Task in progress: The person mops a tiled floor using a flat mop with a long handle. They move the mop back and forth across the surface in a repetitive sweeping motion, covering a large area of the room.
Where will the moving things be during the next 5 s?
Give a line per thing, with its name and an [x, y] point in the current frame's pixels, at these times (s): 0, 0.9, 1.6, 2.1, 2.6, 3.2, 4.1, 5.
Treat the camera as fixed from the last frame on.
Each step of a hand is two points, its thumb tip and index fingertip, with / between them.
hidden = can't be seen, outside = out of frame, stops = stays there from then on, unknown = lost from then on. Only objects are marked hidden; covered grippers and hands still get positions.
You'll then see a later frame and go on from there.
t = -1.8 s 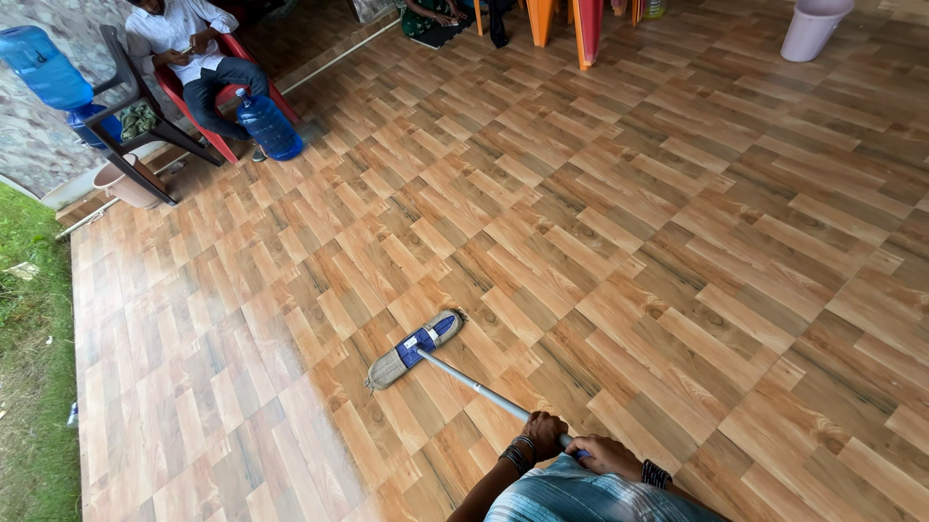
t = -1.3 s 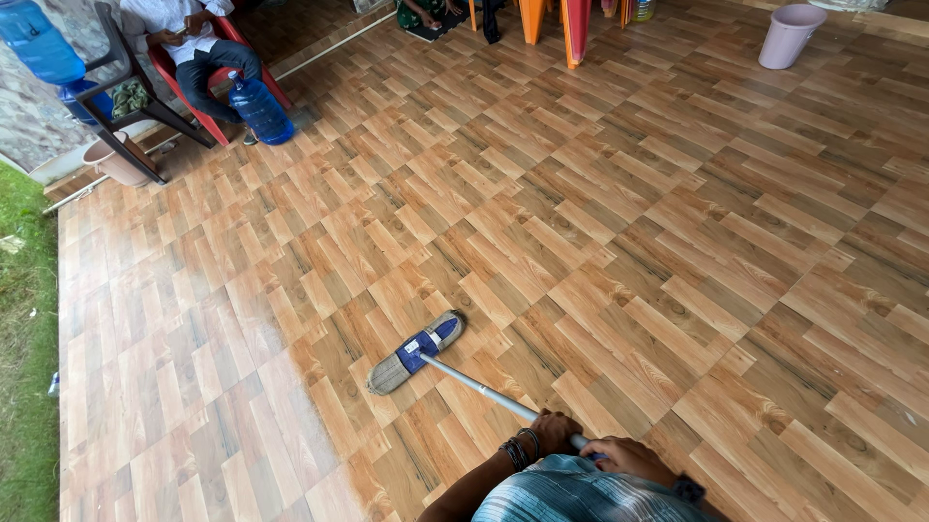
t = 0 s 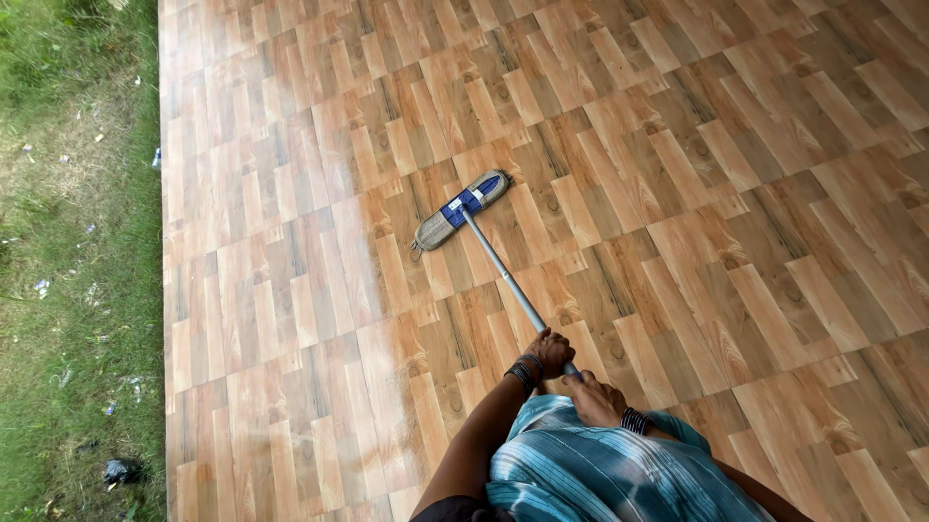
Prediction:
flat mop with long grey handle and blue head: [463, 209] [501, 297] [475, 243] [468, 217] [527, 277] [484, 180] [497, 254] [447, 179]
left hand: [570, 365]/[572, 361] [690, 509]/[691, 495] [597, 401]/[593, 392] [608, 378]/[617, 371] [708, 506]/[728, 508] [580, 324]/[587, 321] [684, 422]/[668, 402] [551, 276]/[547, 268]
right hand: [571, 393]/[563, 376] outside [612, 429]/[603, 415] [632, 408]/[617, 383] outside/[725, 520] [592, 349]/[588, 326] [722, 467]/[699, 420] [567, 290]/[555, 277]

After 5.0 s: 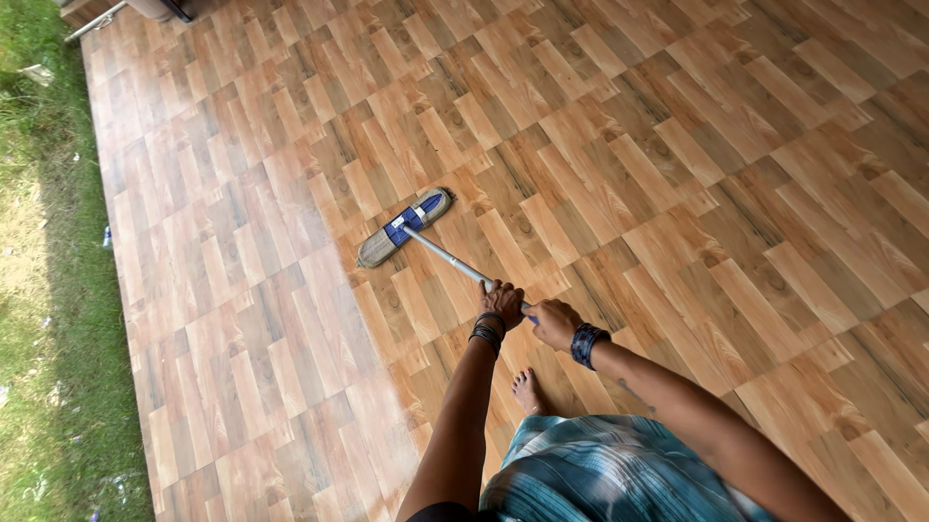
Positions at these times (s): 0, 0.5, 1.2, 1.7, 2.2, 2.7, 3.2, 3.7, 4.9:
flat mop with long grey handle and blue head: [405, 228] [423, 251] [473, 296] [438, 221] [479, 263] [518, 268] [484, 168] [493, 177] [523, 193]
left hand: [524, 310]/[520, 302] [587, 373]/[586, 364] [649, 463]/[664, 456] [532, 328]/[527, 317] [670, 423]/[700, 417] [711, 490]/[736, 482] [581, 319]/[587, 285] [613, 338]/[626, 304] [647, 368]/[655, 336]
right hand: [538, 324]/[526, 313] [610, 402]/[591, 369] [688, 512]/[661, 467] [540, 354]/[532, 333] [712, 464]/[697, 427] outside/[728, 480] [580, 319]/[582, 298] [627, 348]/[626, 325] [648, 384]/[648, 352]

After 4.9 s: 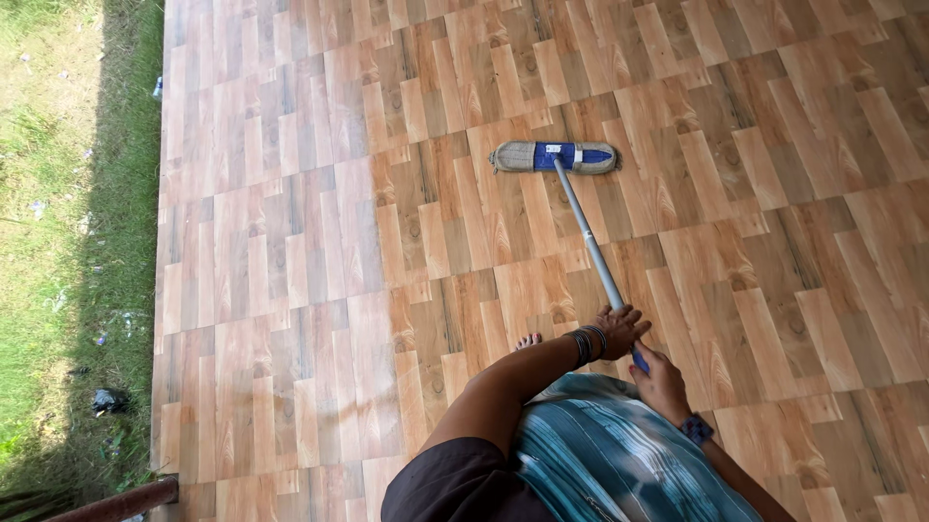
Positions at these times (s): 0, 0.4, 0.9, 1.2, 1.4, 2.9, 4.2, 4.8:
flat mop with long grey handle and blue head: [555, 157] [553, 127] [563, 198] [567, 222] [562, 202] [557, 213] [562, 138] [582, 234]
left hand: [631, 352]/[646, 325] [610, 306]/[624, 284] [711, 430]/[727, 431] [708, 497]/[717, 497] [694, 472]/[697, 467] [708, 450]/[719, 446] [664, 339]/[683, 324] [770, 515]/[775, 510]
right hand: [629, 366]/[636, 337] [616, 319]/[622, 292] [743, 465]/[736, 428] [732, 494]/[724, 463] [721, 492]/[717, 462] [733, 489]/[732, 451] [696, 362]/[694, 337] outside/[785, 518]

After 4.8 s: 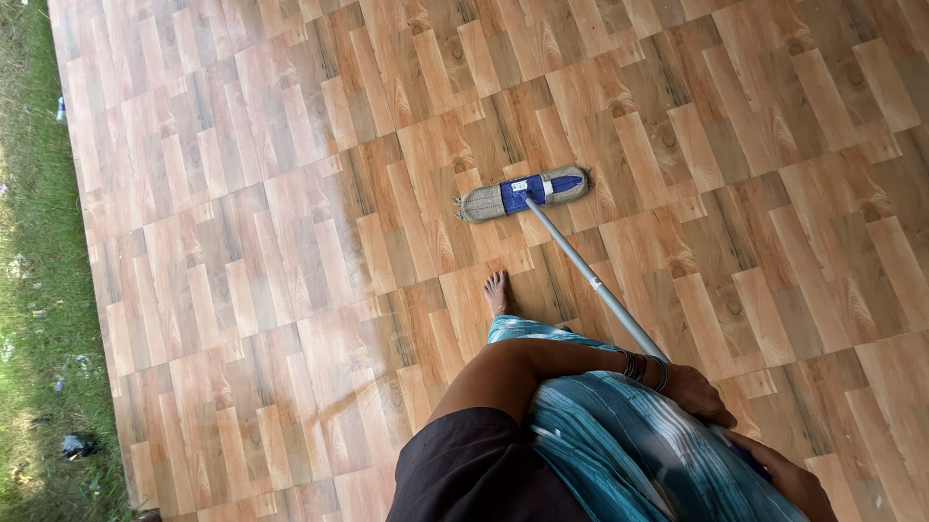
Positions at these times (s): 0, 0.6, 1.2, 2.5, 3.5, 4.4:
flat mop with long grey handle and blue head: [524, 194] [496, 117] [512, 124] [497, 98] [570, 159] [553, 65]
left hand: [713, 429]/[717, 425] [610, 312]/[623, 299] [643, 325]/[650, 309] [571, 266]/[576, 258] [670, 356]/[706, 363] [596, 249]/[628, 218]
right hand: [737, 462]/[726, 430] [618, 331]/[621, 303] [662, 348]/[657, 316] [573, 289]/[578, 264] [715, 431]/[719, 401] [627, 242]/[634, 221]

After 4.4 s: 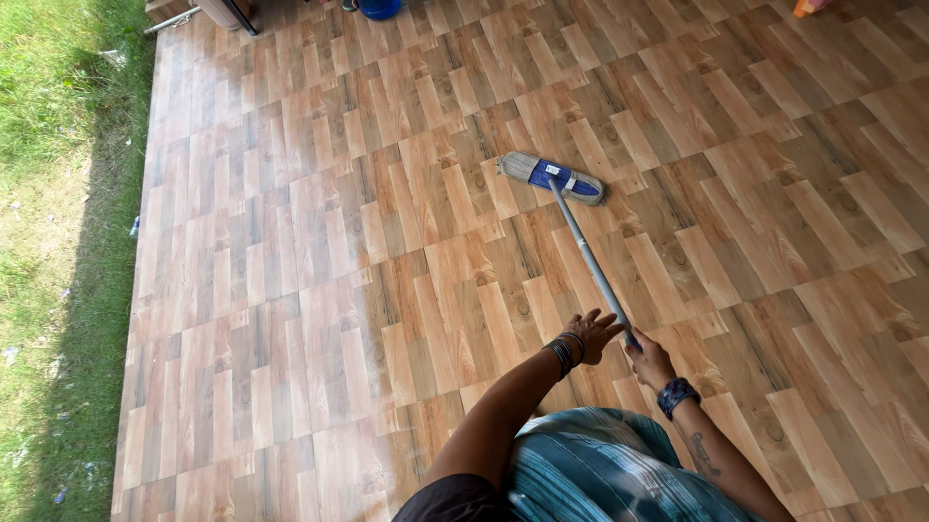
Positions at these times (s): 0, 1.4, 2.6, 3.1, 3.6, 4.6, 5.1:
flat mop with long grey handle and blue head: [552, 178] [560, 234] [579, 293] [560, 241] [545, 243] [568, 303] [528, 264]
left hand: [594, 349]/[625, 321] [664, 432]/[672, 420] outside [666, 429]/[670, 412] [673, 423]/[679, 399] [744, 508]/[758, 491] [640, 410]/[639, 391]
right hand: [624, 345]/[631, 324] [667, 469]/[675, 422] outside [666, 468]/[679, 426] [685, 454]/[686, 420] outside/[783, 514] [646, 439]/[643, 404]

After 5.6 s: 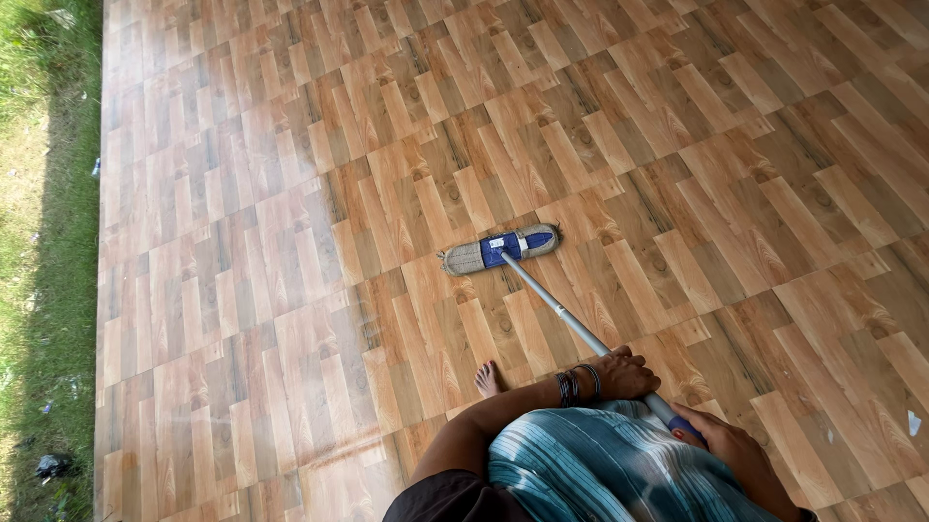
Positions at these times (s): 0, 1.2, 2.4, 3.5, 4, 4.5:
flat mop with long grey handle and blue head: [501, 251] [483, 211] [480, 228] [496, 287] [464, 256] [430, 229]
left hand: [646, 395]/[643, 389] [596, 356]/[597, 344] [592, 360]/[592, 346] [669, 454]/[672, 441] [602, 383]/[608, 368] [562, 348]/[559, 333]
right hand: [674, 442]/[679, 409] [615, 389]/[613, 356] [598, 391]/[597, 367] [716, 487]/[694, 462] [620, 415]/[614, 386] [578, 368]/[570, 346]

